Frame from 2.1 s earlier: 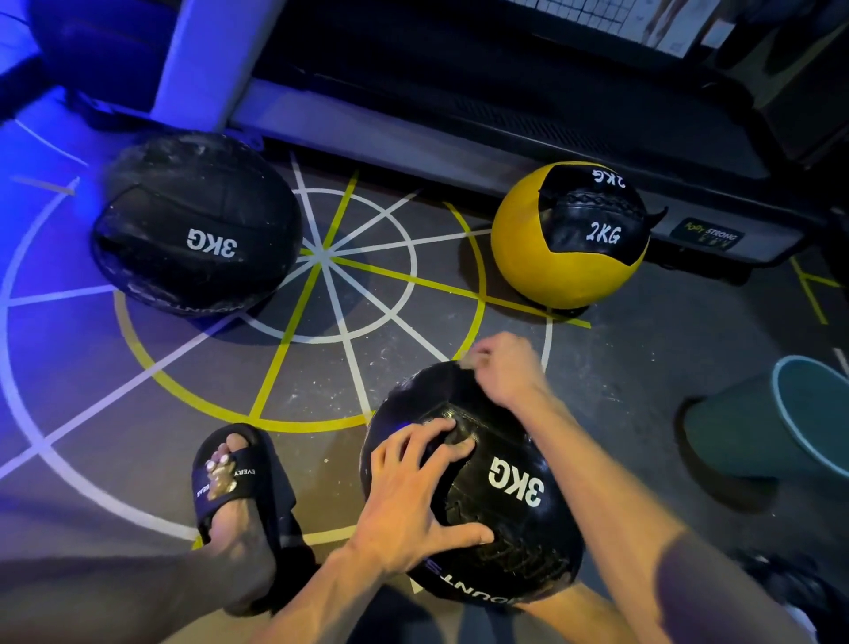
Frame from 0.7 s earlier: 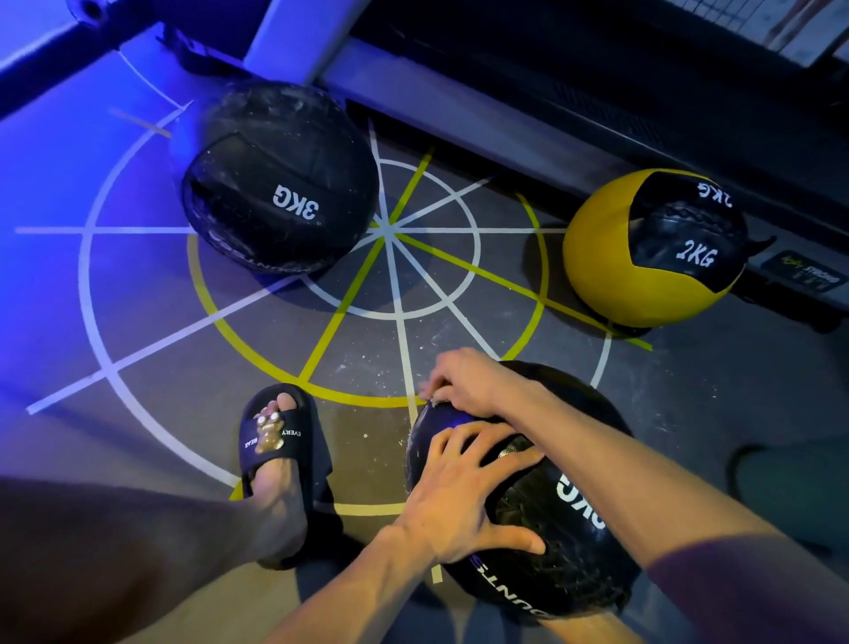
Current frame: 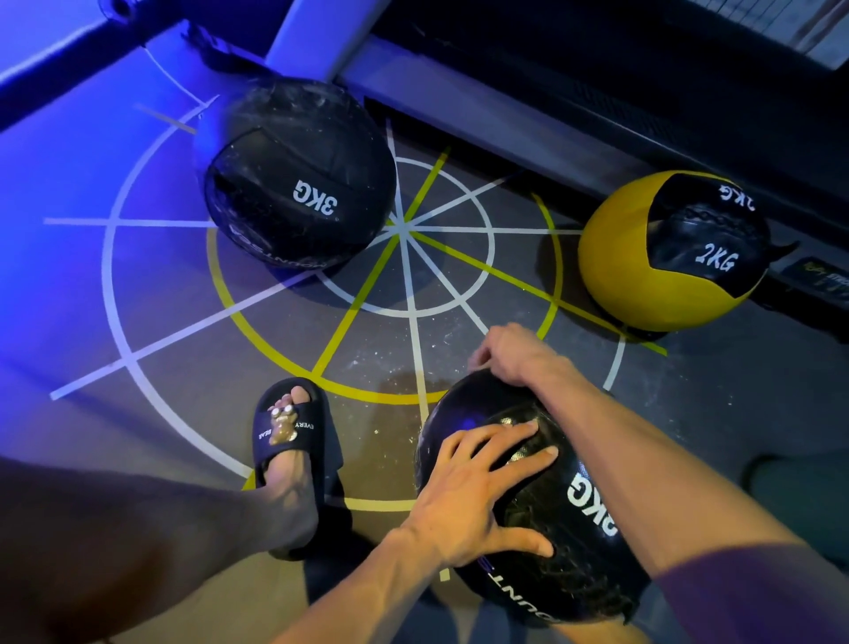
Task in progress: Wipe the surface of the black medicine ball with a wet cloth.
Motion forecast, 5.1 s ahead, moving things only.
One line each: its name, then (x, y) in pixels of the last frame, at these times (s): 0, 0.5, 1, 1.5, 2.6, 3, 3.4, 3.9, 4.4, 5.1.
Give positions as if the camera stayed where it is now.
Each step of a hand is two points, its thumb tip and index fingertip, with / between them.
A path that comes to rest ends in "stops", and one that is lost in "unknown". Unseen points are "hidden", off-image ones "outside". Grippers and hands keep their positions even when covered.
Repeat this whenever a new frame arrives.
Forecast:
black 3KG Mountsea medicine ball: (533, 494) (551, 494) (557, 509) (539, 540) (534, 547) (536, 550) (532, 547) (548, 552) (558, 552) (564, 583)
small crumpled wet cloth: (478, 361) (577, 356) (657, 447) (639, 471) (576, 406) (600, 426) (575, 403) (632, 551) (638, 525) (651, 592)
left hand: (553, 544)/(552, 443) (557, 550)/(552, 446) (528, 531)/(522, 448) (544, 554)/(551, 463) (544, 586)/(556, 493) (550, 586)/(560, 495) (551, 581)/(560, 491) (553, 577)/(561, 487) (567, 574)/(570, 484) (554, 564)/(566, 489)
right hand: (482, 367)/(474, 366) (584, 370)/(571, 367) (658, 469)/(651, 456) (635, 496)/(638, 485) (595, 421)/(584, 423) (609, 441)/(597, 444) (581, 421)/(570, 434) (641, 547)/(631, 546) (658, 531)/(648, 533) (656, 547)/(642, 570)

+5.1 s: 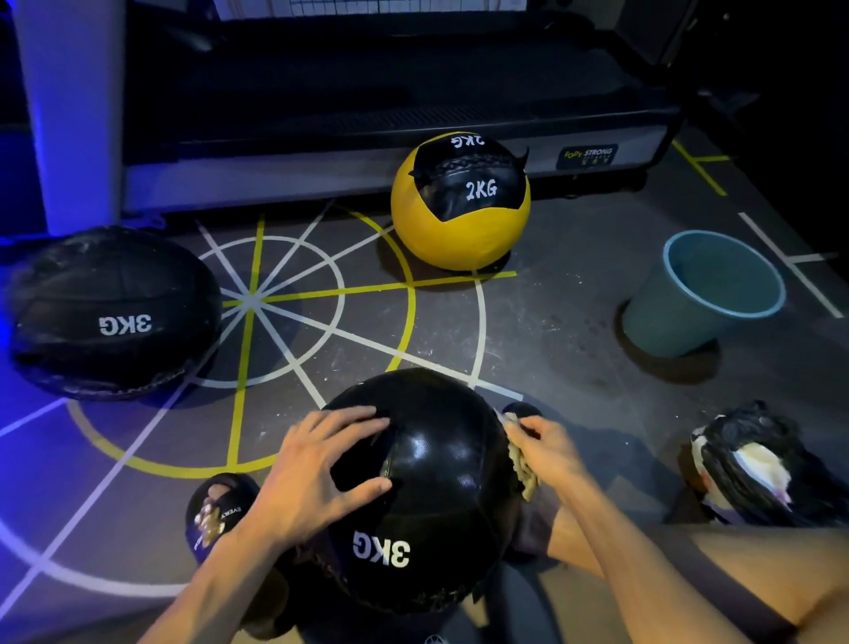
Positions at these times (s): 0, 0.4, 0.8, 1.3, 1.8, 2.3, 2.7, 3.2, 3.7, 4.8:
black 3KG Mountsea medicine ball: (411, 489) (408, 489) (400, 491) (400, 489) (394, 481) (394, 470) (415, 476) (348, 462) (358, 473) (369, 479)
small crumpled wet cloth: (519, 455) (434, 369) (415, 362) (388, 366) (383, 363) (416, 345) (412, 351) (385, 349) (431, 350) (320, 369)
left hand: (392, 480)/(389, 423) (402, 481)/(397, 429) (402, 499)/(387, 432) (422, 493)/(408, 425) (414, 486)/(373, 419) (381, 469)/(311, 429) (361, 472)/(325, 470) (286, 437)/(259, 417) (373, 475)/(321, 429) (397, 494)/(349, 441)
right hand: (507, 422)/(506, 444) (439, 368)/(443, 389) (421, 364)/(425, 366) (391, 361)/(391, 365) (393, 360)/(390, 364) (418, 348)/(431, 345) (415, 353)/(423, 352) (390, 355)/(387, 353) (432, 351)/(434, 354) (333, 365)/(330, 368)

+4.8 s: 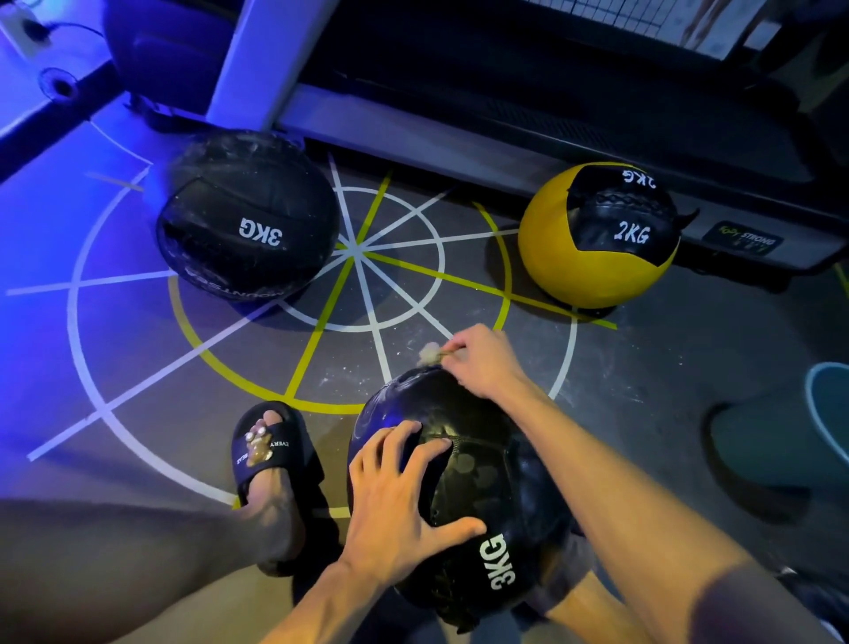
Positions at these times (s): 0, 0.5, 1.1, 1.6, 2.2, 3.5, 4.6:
black 3KG Mountsea medicine ball: (460, 491) (477, 497) (484, 496) (489, 495) (488, 489) (414, 425) (431, 435)
small crumpled wet cloth: (432, 355) (510, 372) (494, 370) (474, 373) (547, 382) (520, 418) (487, 350)
left hand: (487, 521)/(449, 442) (516, 533)/(485, 450) (536, 536)/(506, 451) (532, 527)/(514, 444) (481, 477)/(418, 397) (368, 385)/(324, 375) (403, 411)/(380, 375)
right hand: (448, 356)/(441, 356) (498, 367)/(519, 375) (485, 360)/(499, 366) (475, 370)/(479, 379) (547, 375)/(550, 389) (520, 397)/(518, 413) (489, 335)/(486, 351)

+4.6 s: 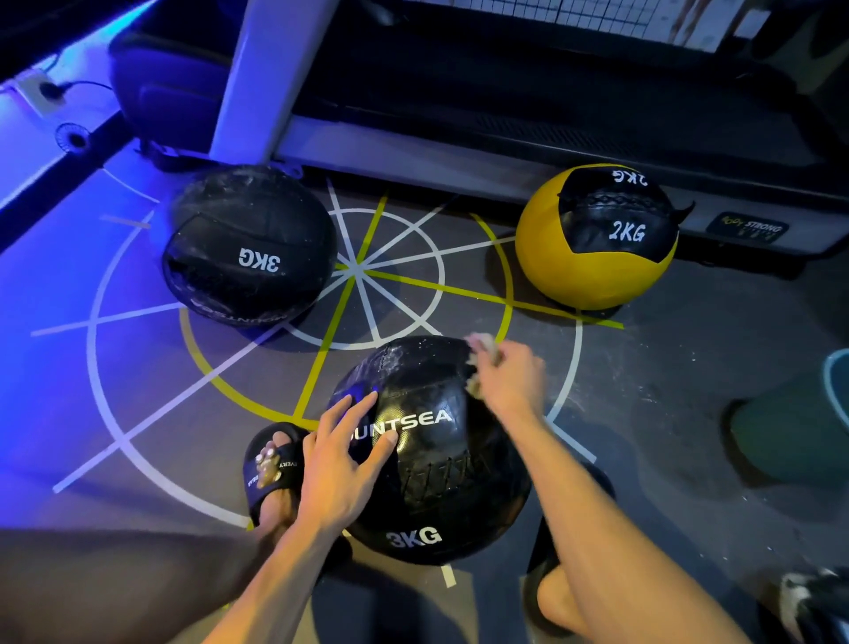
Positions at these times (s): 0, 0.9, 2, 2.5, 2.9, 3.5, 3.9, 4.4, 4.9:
black 3KG Mountsea medicine ball: (427, 449) (467, 457) (476, 461) (485, 459) (485, 456) (488, 457) (491, 459) (495, 454) (487, 448)
small crumpled wet cloth: (480, 361) (519, 370) (514, 366) (536, 364) (507, 352) (452, 364) (505, 355) (450, 391) (455, 352)
left hand: (397, 427)/(376, 393) (444, 469)/(397, 405) (469, 481)/(423, 419) (498, 471)/(452, 411) (504, 466)/(458, 405) (511, 465)/(469, 406) (503, 476)/(474, 424) (491, 473)/(492, 439) (483, 461)/(488, 426)
right hand: (482, 346)/(480, 361) (526, 363)/(530, 378) (527, 361)/(530, 363) (545, 358)/(550, 369) (527, 349)/(527, 357) (466, 369)/(451, 369) (513, 348)/(523, 351) (463, 391)/(453, 381) (450, 348)/(462, 355)

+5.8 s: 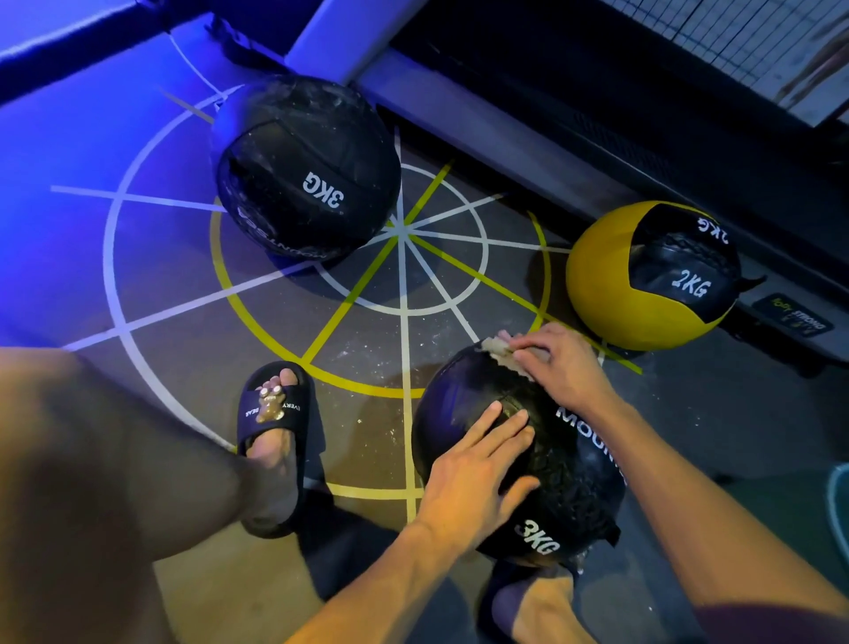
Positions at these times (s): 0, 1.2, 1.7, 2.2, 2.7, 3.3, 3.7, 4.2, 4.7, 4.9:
black 3KG Mountsea medicine ball: (519, 451) (528, 454) (522, 452) (519, 471) (526, 490) (522, 482) (526, 487) (511, 500) (516, 504) (519, 506)
small crumpled wet cloth: (505, 353) (443, 393) (444, 400) (491, 390) (489, 374) (446, 389) (525, 367) (523, 377) (527, 382) (494, 361)
left hand: (535, 477)/(528, 434) (535, 470)/(522, 434) (532, 472)/(520, 427) (514, 463)/(496, 416) (502, 484)/(494, 436) (490, 482)/(485, 438) (490, 488)/(485, 438) (517, 499)/(510, 435) (522, 506)/(517, 442) (501, 491)/(477, 438)
right hand: (514, 358)/(508, 349) (452, 383)/(454, 386) (447, 384)/(449, 388) (495, 383)/(491, 383) (485, 372)/(499, 379) (441, 388)/(451, 391) (538, 379)/(533, 373) (518, 389)/(518, 381) (535, 387)/(532, 379) (498, 362)/(496, 344)

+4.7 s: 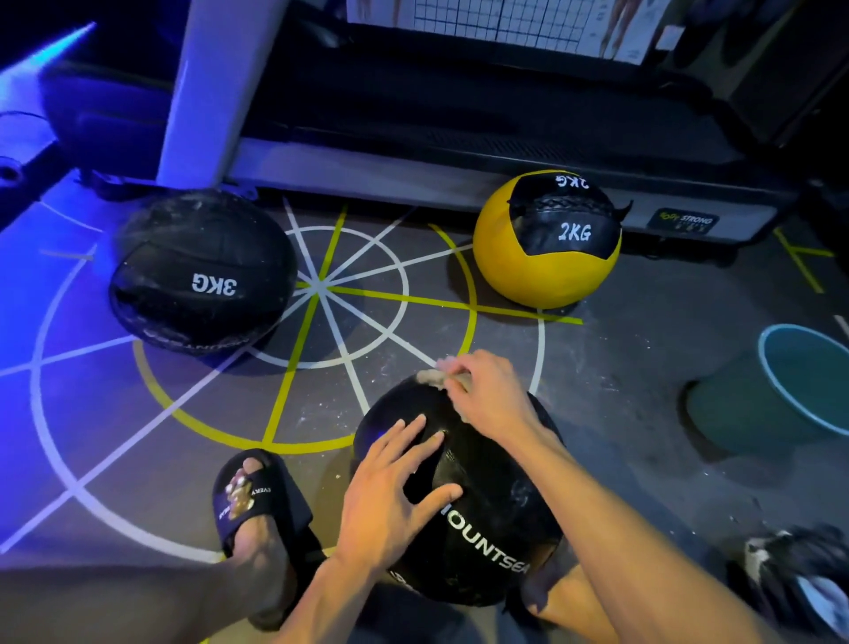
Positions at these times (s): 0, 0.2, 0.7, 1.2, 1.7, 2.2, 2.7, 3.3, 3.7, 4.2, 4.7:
black 3KG Mountsea medicine ball: (459, 489) (463, 490) (459, 486) (469, 488) (473, 486) (470, 483) (464, 483) (450, 480) (451, 477) (450, 473) (450, 456)
small crumpled wet cloth: (440, 377) (398, 371) (376, 380) (400, 392) (548, 357) (511, 389) (550, 418) (548, 410) (474, 413) (551, 408) (525, 384)
left hand: (462, 488)/(445, 433) (441, 483)/(410, 445) (438, 480)/(401, 452) (445, 477)/(412, 454) (478, 489)/(451, 415) (461, 485)/(437, 416) (451, 483)/(426, 416) (422, 483)/(390, 418) (424, 478)/(391, 417) (424, 457)/(413, 393) (432, 417)/(434, 375)
right hand: (448, 378)/(445, 372) (400, 371)/(396, 355) (393, 371)/(383, 377) (415, 394)/(399, 390) (551, 350)/(543, 340) (528, 399)/(520, 390) (568, 422)/(557, 423) (567, 417)/(548, 406) (493, 435)/(478, 417) (573, 413)/(561, 394) (524, 413)/(529, 384)

